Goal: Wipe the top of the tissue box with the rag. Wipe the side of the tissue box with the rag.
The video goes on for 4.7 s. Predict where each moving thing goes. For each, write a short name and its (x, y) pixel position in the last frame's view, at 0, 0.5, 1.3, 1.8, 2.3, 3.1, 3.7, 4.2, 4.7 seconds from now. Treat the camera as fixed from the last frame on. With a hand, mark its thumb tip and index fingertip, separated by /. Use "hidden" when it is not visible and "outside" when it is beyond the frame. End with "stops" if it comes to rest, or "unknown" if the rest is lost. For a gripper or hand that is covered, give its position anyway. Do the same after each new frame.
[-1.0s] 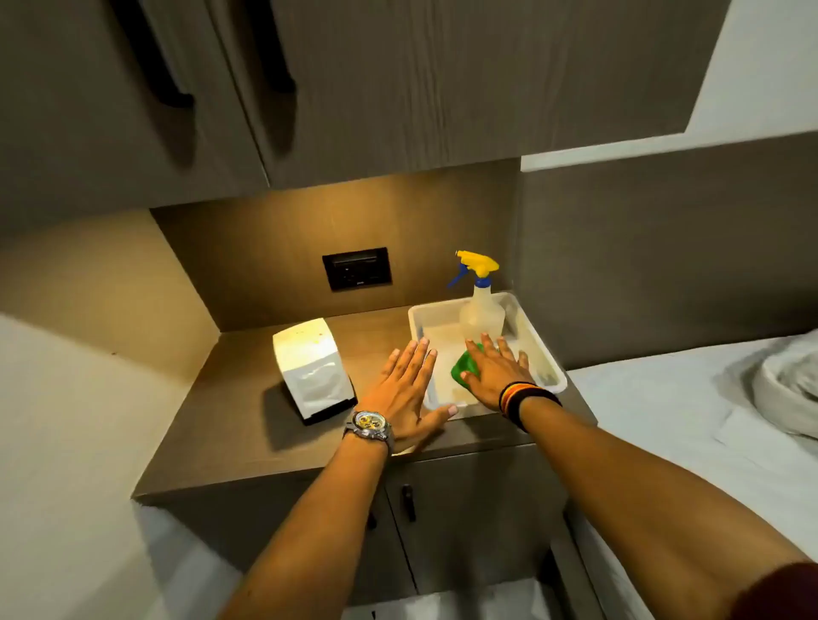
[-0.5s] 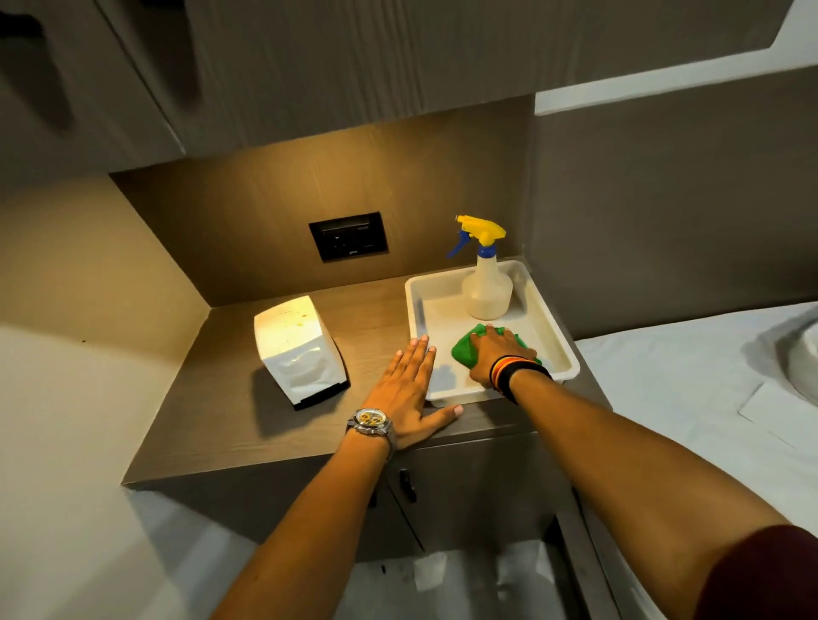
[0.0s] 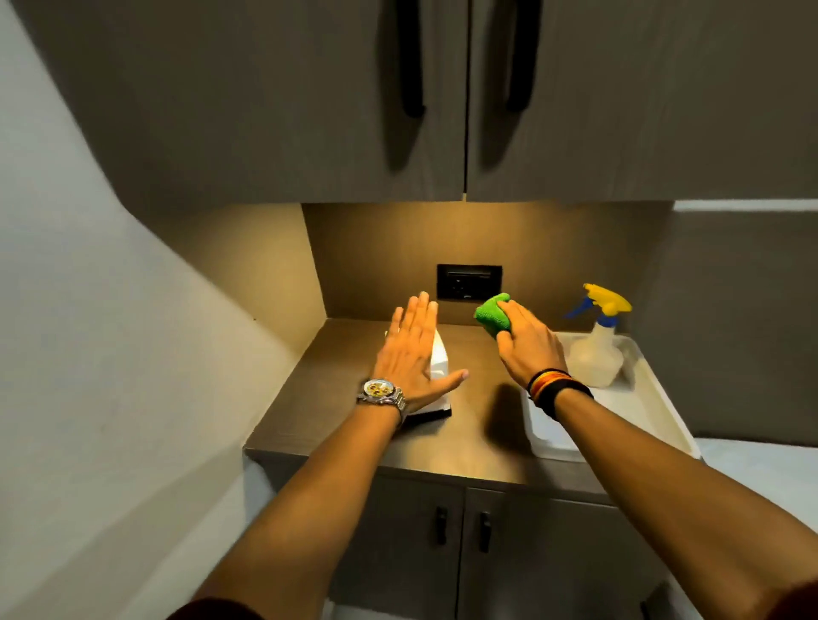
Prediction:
green rag: (495, 314) (416, 350) (402, 325) (411, 326) (408, 336) (401, 330) (412, 363) (473, 372) (444, 376)
left hand: (466, 371)/(430, 306) (420, 408)/(370, 342) (437, 380)/(393, 334) (433, 384)/(388, 337) (433, 383)/(390, 339) (431, 385)/(387, 335) (414, 385)/(387, 334) (416, 335)/(414, 314) (427, 345)/(426, 326)
right hand: (506, 335)/(503, 302) (428, 378)/(412, 341) (406, 334)/(407, 316) (420, 336)/(409, 322) (421, 346)/(405, 331) (405, 344)/(391, 329) (435, 379)/(400, 354) (475, 388)/(481, 348) (443, 404)/(450, 362)

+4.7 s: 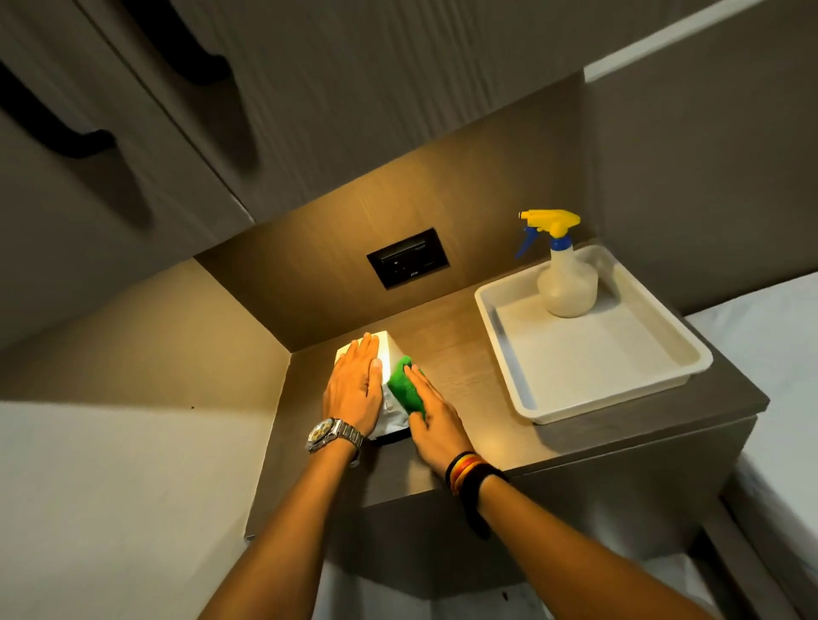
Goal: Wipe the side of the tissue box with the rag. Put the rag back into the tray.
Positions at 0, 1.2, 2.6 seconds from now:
green rag: (406, 386) (405, 379) (577, 346)
left hand: (374, 361)/(371, 336) (372, 363)/(370, 338) (524, 367)/(507, 331)
right hand: (418, 415)/(409, 365) (417, 413)/(405, 362) (547, 385)/(549, 346)

